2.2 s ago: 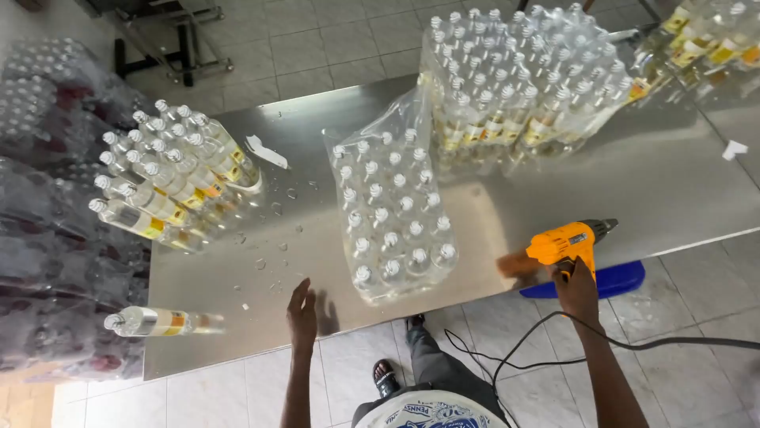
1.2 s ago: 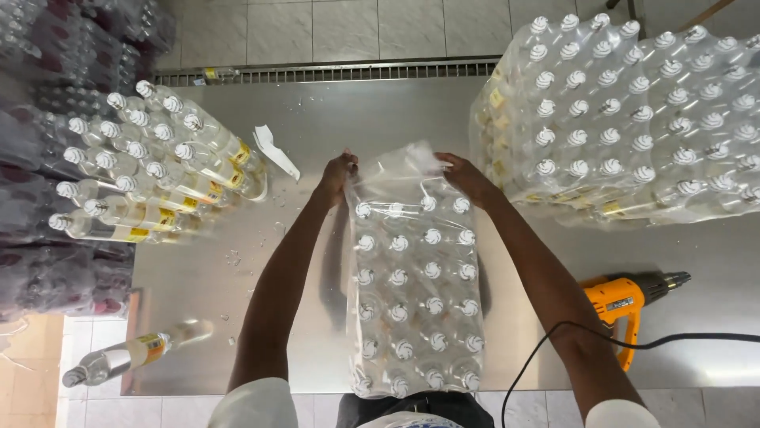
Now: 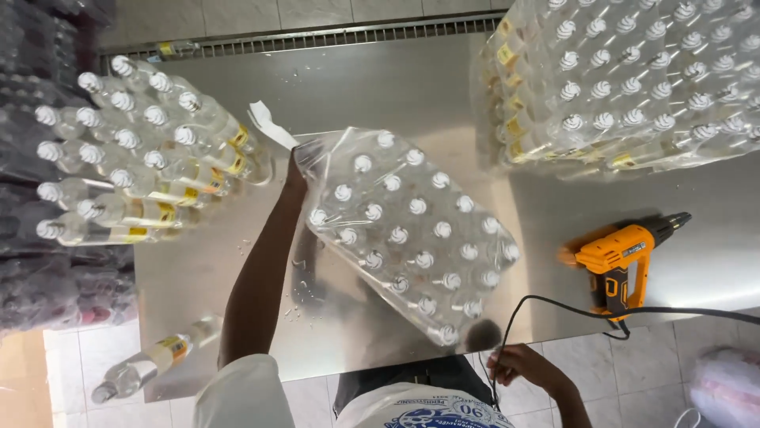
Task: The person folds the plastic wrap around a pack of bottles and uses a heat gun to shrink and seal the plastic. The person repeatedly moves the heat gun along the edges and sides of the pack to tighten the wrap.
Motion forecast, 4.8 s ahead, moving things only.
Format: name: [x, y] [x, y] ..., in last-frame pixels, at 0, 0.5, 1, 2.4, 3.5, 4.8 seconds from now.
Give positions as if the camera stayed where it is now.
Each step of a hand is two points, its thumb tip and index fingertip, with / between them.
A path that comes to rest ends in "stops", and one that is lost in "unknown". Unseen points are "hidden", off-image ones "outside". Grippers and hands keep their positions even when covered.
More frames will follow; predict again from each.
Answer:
plastic-wrapped pack of bottles: [410, 232] [358, 231] [396, 228] [416, 285] [415, 280] [414, 274]
left hand: [301, 146]/[311, 138] [306, 312]/[316, 319] [443, 310]/[420, 303] outside [404, 344]/[377, 321] outside/[364, 407]
right hand: [492, 353]/[491, 371] [408, 348]/[401, 348] [484, 351]/[478, 330] [448, 416]/[430, 404] [428, 332]/[430, 347] [407, 415]/[403, 394]

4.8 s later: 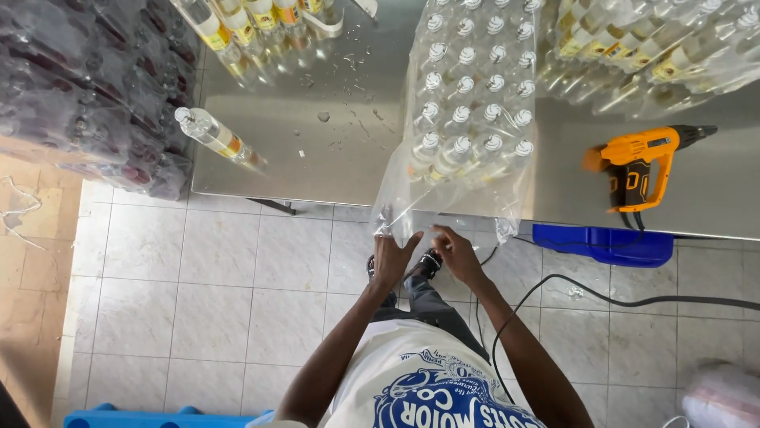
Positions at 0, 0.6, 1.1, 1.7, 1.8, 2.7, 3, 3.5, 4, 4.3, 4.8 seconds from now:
left hand: [429, 225]/[400, 214] [425, 231]/[419, 253] [407, 256]/[377, 250] [410, 231]/[402, 195] [411, 227]/[405, 191] [411, 240]/[414, 223] [413, 240]/[412, 227] [404, 240]/[404, 230] [415, 231]/[414, 212] [427, 241]/[419, 219] [408, 232]/[411, 226]
right hand: [434, 240]/[431, 227] [435, 223]/[442, 215] [417, 219]/[411, 217] [425, 259]/[424, 257] [424, 236]/[431, 219] [428, 206]/[426, 189] [418, 243]/[419, 205] [411, 230]/[410, 215] [422, 231]/[421, 210] [420, 229]/[417, 216] [419, 260]/[416, 257]

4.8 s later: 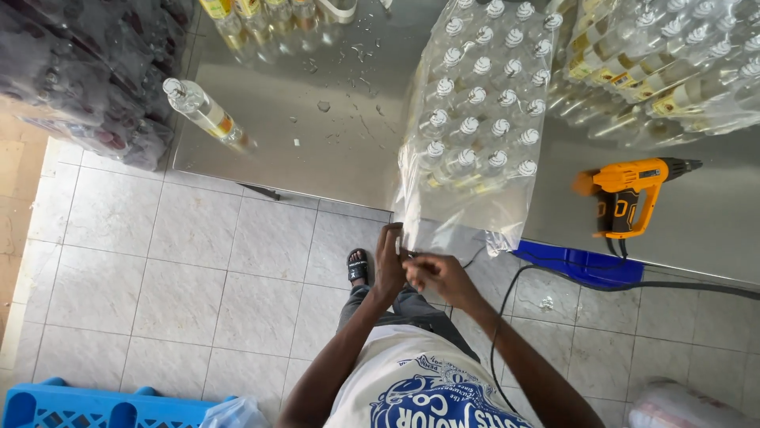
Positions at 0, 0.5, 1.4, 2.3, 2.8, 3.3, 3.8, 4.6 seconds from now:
orange heat gun: [632, 176] [632, 176] [632, 176] [662, 281] [562, 303] [567, 302] [588, 300] [617, 279]
left hand: [401, 240]/[404, 234] [418, 238]/[420, 238] [457, 199]/[462, 191] [462, 205]/[468, 199] [460, 211]/[466, 205] [461, 213]/[468, 207] [463, 212]/[468, 206] [477, 197]/[480, 188]
right hand: [410, 271]/[406, 267] [454, 177]/[438, 175] [561, 251]/[551, 246] [616, 296]/[616, 294] [537, 324]/[537, 330] [545, 323]/[547, 333] [561, 319]/[564, 326] [586, 308]/[585, 306]

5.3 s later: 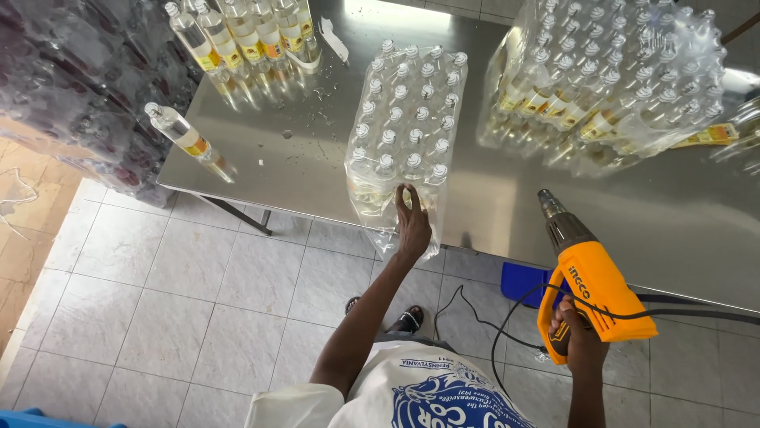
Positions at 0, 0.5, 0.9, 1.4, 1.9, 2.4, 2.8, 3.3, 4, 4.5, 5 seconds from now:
orange heat gun: [590, 279] [518, 282] [453, 272] [394, 266] [407, 268] [424, 286] [450, 289] [540, 289] [457, 223] [546, 254] [547, 268]
left hand: [420, 212]/[409, 183] [376, 206]/[378, 193] [354, 189]/[350, 170] [286, 202]/[287, 183] [394, 350]/[412, 339] [374, 322]/[377, 336] [425, 253]/[416, 234] [403, 230]/[401, 229] [387, 215]/[386, 215] [383, 197]/[383, 199] [385, 202]/[390, 190]
right hand: [558, 307]/[566, 303] [501, 318]/[504, 309] [450, 306]/[450, 299] [404, 293]/[405, 290] [409, 291]/[412, 292] [422, 306]/[424, 310] [446, 309]/[447, 318] [508, 309]/[512, 319] [457, 250]/[477, 264] [535, 292]/[544, 312] [530, 302]/[537, 317]

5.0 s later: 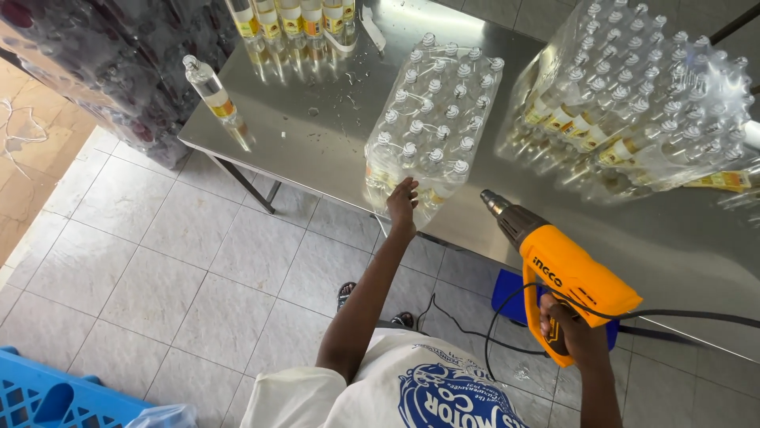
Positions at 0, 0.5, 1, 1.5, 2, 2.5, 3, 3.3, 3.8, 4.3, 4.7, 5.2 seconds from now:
orange heat gun: [566, 266] [498, 250] [474, 242] [507, 262] [508, 259] [525, 260] [521, 258] [506, 265] [492, 262] [459, 256] [423, 244] [411, 244]
left hand: [407, 187]/[413, 177] [389, 221]/[370, 222] [398, 217]/[401, 215] [405, 196]/[407, 194] [405, 199]/[406, 197] [413, 178]/[411, 177] [408, 170]/[413, 171] [414, 153]/[408, 166] [391, 136]/[394, 130] [305, 191]/[313, 181] [282, 197]/[290, 186] [293, 178]/[303, 169]
right hand: [542, 300]/[547, 315] [480, 277]/[491, 302] [459, 269]/[467, 283] [482, 289]/[495, 302] [490, 284]/[493, 286] [506, 290]/[512, 291] [505, 286]/[513, 294] [494, 289]/[503, 298] [474, 287]/[480, 296] [444, 283]/[449, 285] [407, 268]/[411, 265] [397, 271]/[401, 264]

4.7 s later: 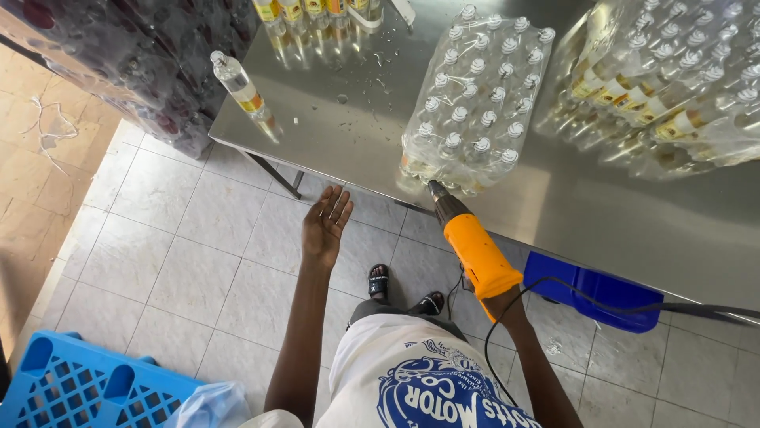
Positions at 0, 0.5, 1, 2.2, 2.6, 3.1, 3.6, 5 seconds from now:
orange heat gun: [476, 250] [464, 251] [443, 248] [331, 194] [329, 194] [325, 189] [327, 183] [346, 89]
left hand: [325, 202]/[331, 190] [335, 181]/[343, 171] [344, 207]/[351, 197] [230, 188]/[237, 185] [263, 190]/[271, 186] [252, 189]/[260, 184] [255, 190]/[265, 185] [282, 161]/[291, 159]
right hand: [461, 274]/[464, 272] [451, 279]/[454, 271] [433, 283]/[436, 268] [312, 244]/[328, 217] [312, 242]/[338, 211] [309, 231]/[336, 205] [313, 221]/[340, 200] [335, 123]/[362, 107]

